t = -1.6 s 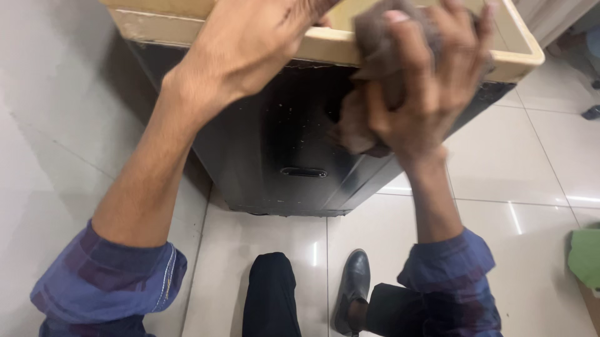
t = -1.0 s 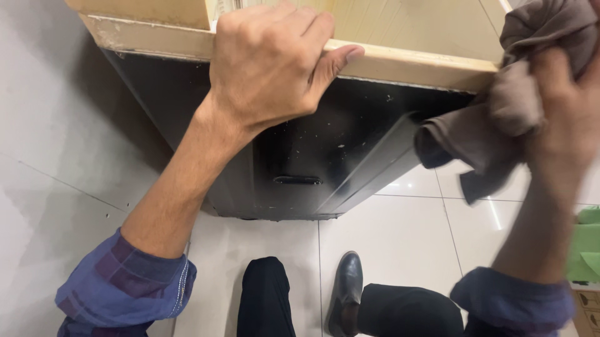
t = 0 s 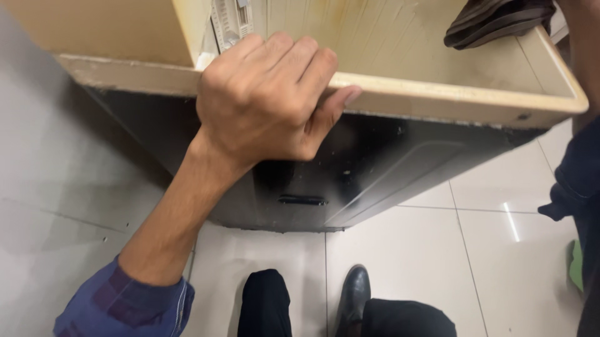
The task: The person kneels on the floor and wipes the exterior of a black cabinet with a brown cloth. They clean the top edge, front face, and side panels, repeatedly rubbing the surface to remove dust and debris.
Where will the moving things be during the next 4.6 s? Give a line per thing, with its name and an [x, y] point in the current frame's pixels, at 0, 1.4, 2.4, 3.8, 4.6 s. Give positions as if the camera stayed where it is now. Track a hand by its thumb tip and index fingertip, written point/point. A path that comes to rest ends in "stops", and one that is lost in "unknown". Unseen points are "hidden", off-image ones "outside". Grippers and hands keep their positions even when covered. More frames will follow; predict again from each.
brown cloth: [502, 19] [384, 135] [359, 164] [178, 145] [200, 204]
left hand: [351, 85]/[316, 68] [291, 95]/[279, 53] [230, 155]/[197, 118] [240, 190]/[188, 157] [179, 235]/[144, 198]
right hand: [533, 14]/outside [348, 120]/[338, 72] [307, 161]/[302, 170] [128, 156]/[67, 157] [180, 214]/[141, 198]

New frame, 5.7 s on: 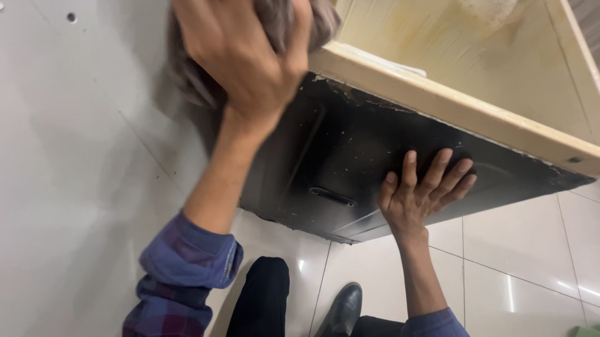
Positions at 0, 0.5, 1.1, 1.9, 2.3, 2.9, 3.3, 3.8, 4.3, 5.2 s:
brown cloth: hidden [259, 87] [260, 85] [253, 63] [260, 119] [289, 153] [357, 88] [377, 166] [421, 167] [518, 142]
right hand: [394, 170]/[411, 150] [399, 175]/[415, 152] [390, 173]/[409, 151] [389, 174]/[408, 153] [392, 175]/[407, 153] [418, 147]/[445, 117] [507, 133]/[511, 106] [547, 139]/[536, 116] [578, 123]/[566, 108] outside

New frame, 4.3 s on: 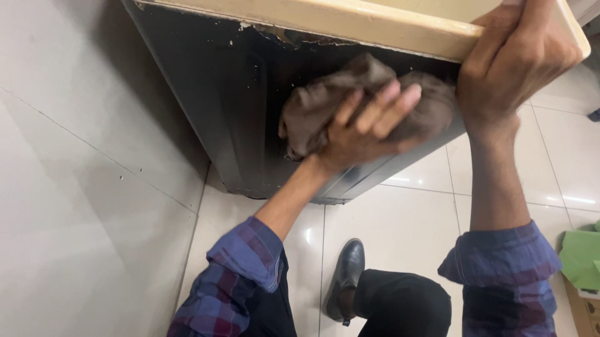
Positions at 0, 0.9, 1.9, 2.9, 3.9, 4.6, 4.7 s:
brown cloth: [366, 108] [464, 54] [470, 45] [297, 144] [339, 160] [371, 161] [374, 161]
left hand: [406, 129]/[426, 123] [565, 40]/outside [572, 52]/outside [333, 158]/[332, 147] [368, 174]/[365, 157] [351, 174]/[349, 153] [348, 166]/[350, 148]
right hand: [518, 13]/outside [593, 30]/[587, 15] outside/[586, 44] [562, 56]/[536, 31] [372, 185]/[397, 144] [355, 170]/[409, 139] [355, 167]/[413, 140]

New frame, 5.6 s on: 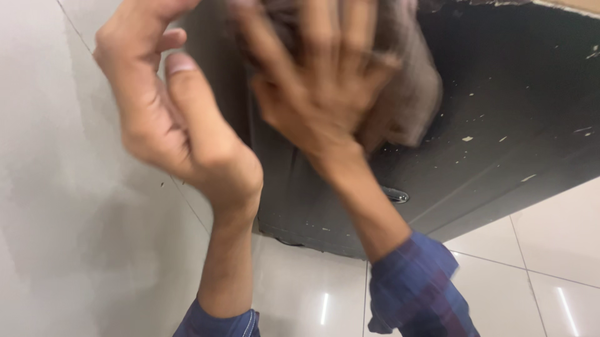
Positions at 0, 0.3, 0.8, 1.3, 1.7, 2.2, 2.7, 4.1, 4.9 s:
brown cloth: [361, 61] [316, 114] [339, 61] [323, 161] [319, 94] [299, 197] [515, 143] [557, 79] [505, 149]
left hand: [189, 67]/[197, 23] [177, 54]/[186, 35] [159, 73]/[147, 51] [196, 59]/[198, 97] [194, 59]/[203, 83] [218, 77]/[216, 105] [243, 68]/[247, 79] [335, 109]/[349, 60] [428, 113]/[508, 57]
right hand: [275, 73]/[254, 13] [259, 123]/[236, 104] [242, 64]/[230, 28] [285, 177]/[259, 174] [244, 101]/[229, 77] [251, 204]/[251, 188] [497, 111]/[568, 97] [454, 42]/[501, 20] [432, 141]/[497, 128]

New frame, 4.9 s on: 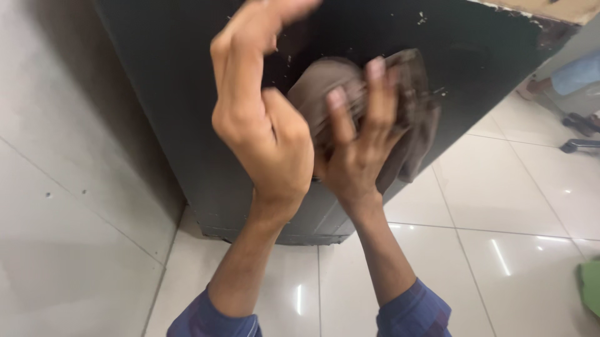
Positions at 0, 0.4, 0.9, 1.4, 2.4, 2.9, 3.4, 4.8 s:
brown cloth: [366, 112] [410, 61] [456, 54] [498, 48] [424, 165] [460, 124] [504, 73] [320, 143]
left hand: [271, 85]/[297, 20] [246, 89]/[276, 28] [217, 90]/[210, 24] [240, 91]/[240, 29] [264, 89]/[299, 48] [228, 90]/[229, 30] [214, 73]/[207, 9] [234, 90]/[248, 29]
right hand: [314, 117]/[345, 93] [336, 72]/[370, 30] unknown

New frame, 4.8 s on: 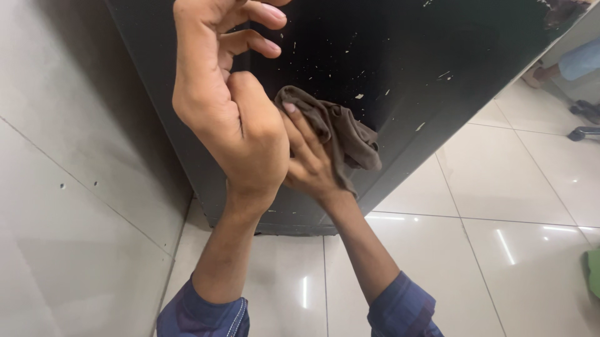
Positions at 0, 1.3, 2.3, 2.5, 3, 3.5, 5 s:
brown cloth: [328, 136] [389, 64] [212, 129] [250, 172] [352, 149] [331, 145] [215, 64]
left hand: [240, 79]/[254, 14] [184, 67]/[184, 42] [33, 67]/[39, 72] [50, 70]/[63, 83] [198, 43]/[213, 62] [219, 36]/[236, 56] outside
right hand: [268, 138]/[267, 116] [355, 69]/[386, 39] [161, 155]/[137, 136] [211, 190]/[188, 171] [310, 171]/[302, 157] [289, 161]/[277, 145] [118, 61]/[72, 16]

